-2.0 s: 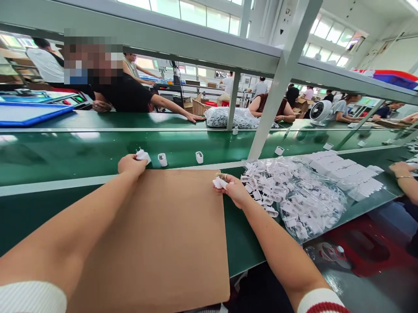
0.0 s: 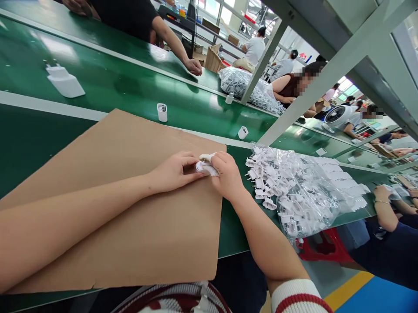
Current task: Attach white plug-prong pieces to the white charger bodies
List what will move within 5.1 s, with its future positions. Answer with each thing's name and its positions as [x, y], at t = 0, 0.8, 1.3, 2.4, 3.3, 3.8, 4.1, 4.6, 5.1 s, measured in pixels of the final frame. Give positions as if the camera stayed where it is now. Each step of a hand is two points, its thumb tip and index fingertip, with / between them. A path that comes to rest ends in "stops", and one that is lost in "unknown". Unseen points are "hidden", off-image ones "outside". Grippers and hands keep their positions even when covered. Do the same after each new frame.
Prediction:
white charger body: [201, 167] [202, 167] [177, 111] outside stops
white charger body: [162, 112] [162, 112] [162, 112] [180, 138] [202, 173] [200, 173] [195, 173] [190, 173] [189, 171]
white plug-prong piece: [206, 165] [207, 165] [179, 105] outside stops
white plug-prong piece: hidden hidden hidden [245, 162] [218, 162] [211, 163] [198, 170] [193, 170] [192, 168]
left hand: [207, 173]/[203, 170] [208, 173]/[202, 172] [182, 119]/[178, 117] [185, 137]/[177, 128] [207, 180]/[207, 172] [208, 179]/[205, 172] [208, 179]/[204, 174] stops
right hand: [213, 168]/[204, 167] [213, 171]/[202, 165] [255, 171]/[253, 163] [234, 164]/[235, 156] [216, 164]/[219, 151] [214, 166]/[216, 159] [210, 174]/[207, 177] [211, 175]/[206, 177] [214, 174]/[211, 177]

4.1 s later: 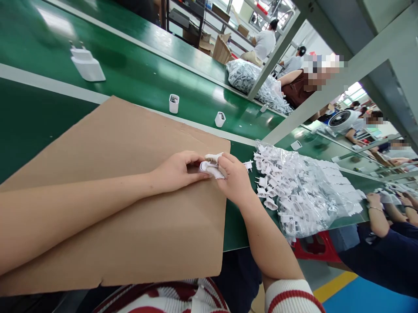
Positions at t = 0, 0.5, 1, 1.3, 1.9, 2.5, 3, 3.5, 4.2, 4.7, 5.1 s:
white charger body: [206, 168] [200, 167] [199, 165] [203, 169] [219, 161] outside stops
white charger body: [174, 103] [174, 103] [174, 103] [174, 103] [174, 103] [174, 103] [120, 63] [184, 111] [200, 168] [197, 166] [197, 165]
white charger body: [220, 119] [220, 119] [220, 119] [220, 119] [220, 119] [220, 119] [220, 119] [204, 120] [224, 171] [214, 168] [212, 165]
white plug-prong piece: [210, 165] [205, 165] [205, 162] [207, 166] [221, 157] [221, 99] stops
white plug-prong piece: hidden hidden hidden hidden hidden [287, 168] [271, 166] [280, 171] [242, 170] [219, 166] [217, 163]
left hand: [214, 174]/[209, 169] [213, 174]/[207, 171] [213, 174]/[208, 169] [212, 174]/[205, 171] [215, 162]/[209, 156] [188, 95]/[180, 71] [130, 74]/[117, 75] [189, 121]/[174, 115] [213, 172]/[209, 166] [213, 172]/[208, 169] [214, 173]/[207, 171]
right hand: [216, 169]/[213, 173] [216, 170]/[211, 172] [219, 170]/[217, 173] [216, 171]/[208, 169] [223, 165]/[225, 145] [249, 169]/[247, 151] [232, 166]/[232, 150] [231, 169]/[227, 151] [227, 168]/[219, 161] [222, 173]/[211, 167] [221, 171]/[214, 169]

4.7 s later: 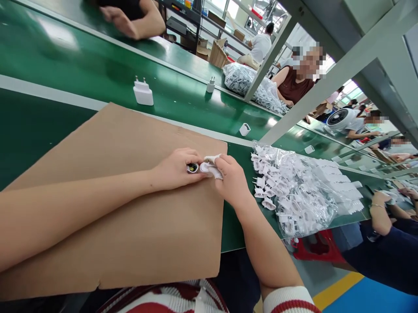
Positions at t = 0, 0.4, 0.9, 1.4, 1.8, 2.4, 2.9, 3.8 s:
white charger body: [193, 168] [193, 166] [192, 168] [200, 165] [201, 162] [201, 159] [197, 160] [197, 191]
white charger body: [205, 169] [203, 165] [207, 169] [210, 125] [178, 99] [167, 95] stops
white charger body: [245, 130] [245, 130] [245, 130] [245, 130] [245, 130] [245, 130] [198, 113] [200, 158]
white plug-prong piece: [208, 166] [206, 163] [211, 166] [209, 113] [178, 90] [166, 84] stops
left hand: [209, 173]/[204, 171] [209, 174]/[203, 173] [211, 173]/[201, 172] [200, 172]/[195, 165] [201, 167]/[202, 161] [204, 168]/[203, 160] [206, 122]/[197, 116] [200, 199]/[206, 181]
right hand: [218, 174]/[207, 168] [217, 172]/[210, 170] [215, 174]/[207, 168] [220, 143]/[221, 112] [192, 117]/[192, 100] [255, 179]/[251, 168] [260, 177]/[257, 165] [220, 168]/[214, 169]

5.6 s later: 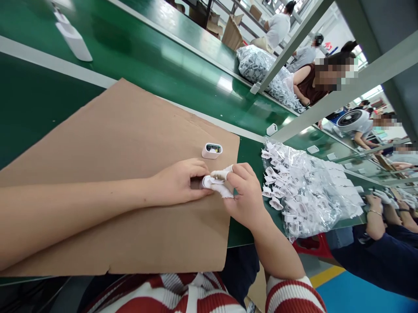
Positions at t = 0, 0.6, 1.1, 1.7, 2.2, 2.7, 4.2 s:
white charger body: [208, 183] [212, 185] [205, 104] outside stops
white charger body: [212, 150] [212, 150] [212, 150] [215, 155] [206, 162] [214, 169] [223, 180]
white plug-prong piece: [214, 181] [234, 191] [220, 95] [189, 68] stops
white plug-prong piece: hidden hidden [285, 174] [299, 182] [308, 203] [259, 168] [238, 189]
left hand: [211, 189]/[210, 187] [216, 193]/[211, 187] [209, 114]/[194, 105] [227, 142]/[215, 124] [213, 177]/[212, 141] [216, 167]/[210, 157] [222, 179]/[214, 172]
right hand: [222, 182]/[219, 186] [215, 186]/[215, 185] [271, 176]/[268, 166] [258, 166]/[255, 154] [235, 161]/[234, 154] [235, 160]/[234, 154] [223, 174]/[214, 168]

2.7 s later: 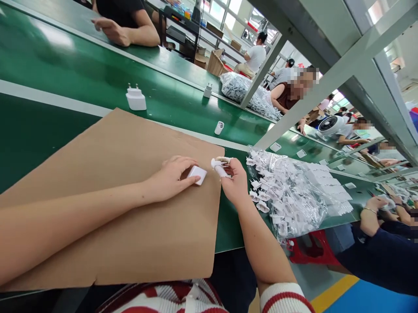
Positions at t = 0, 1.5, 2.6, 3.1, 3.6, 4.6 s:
white charger body: [197, 176] [198, 181] [146, 101] [117, 89] stops
white charger body: [219, 127] [219, 127] [219, 127] [160, 106] [199, 178] [194, 177]
white plug-prong piece: [217, 165] [201, 182] [141, 91] [115, 80] stops
white plug-prong piece: hidden hidden [251, 196] [218, 163] [214, 167] [203, 175]
left hand: [200, 174]/[196, 167] [205, 184]/[200, 180] [162, 115]/[149, 107] [175, 112]/[158, 108] [202, 183]/[200, 175] [202, 182]/[197, 179]
right hand: [217, 167]/[216, 162] [208, 181]/[199, 176] [258, 204]/[251, 196] [219, 170]/[225, 164] [212, 170]/[217, 162] [208, 180]/[202, 179]

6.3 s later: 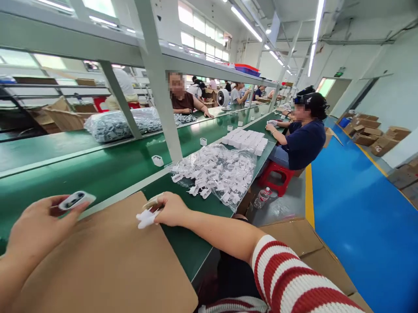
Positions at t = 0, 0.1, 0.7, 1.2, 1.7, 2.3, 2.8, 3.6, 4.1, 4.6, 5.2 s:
white charger body: hidden [92, 210] [86, 255] [64, 269] [50, 277] [35, 282] [46, 275] outside hidden hidden outside
white charger body: [157, 161] [157, 161] [157, 161] [157, 161] [157, 161] [157, 161] [157, 161] [157, 161] [145, 193] [128, 238] [131, 237]
white plug-prong piece: [146, 218] [147, 212] [100, 233] [48, 270] [39, 274] [36, 276] [67, 260] outside hidden hidden outside
white plug-prong piece: hidden hidden hidden hidden hidden hidden hidden hidden [163, 185] [145, 197] [127, 226]
right hand: [144, 227]/[146, 213] [144, 220]/[147, 205] [131, 221]/[134, 212] [131, 228]/[115, 237] [131, 229]/[108, 241] [132, 230]/[116, 243] [128, 234]/[111, 243] [175, 186]/[172, 181] [165, 192]/[159, 180] [146, 199]/[144, 190] [127, 229]/[121, 221]

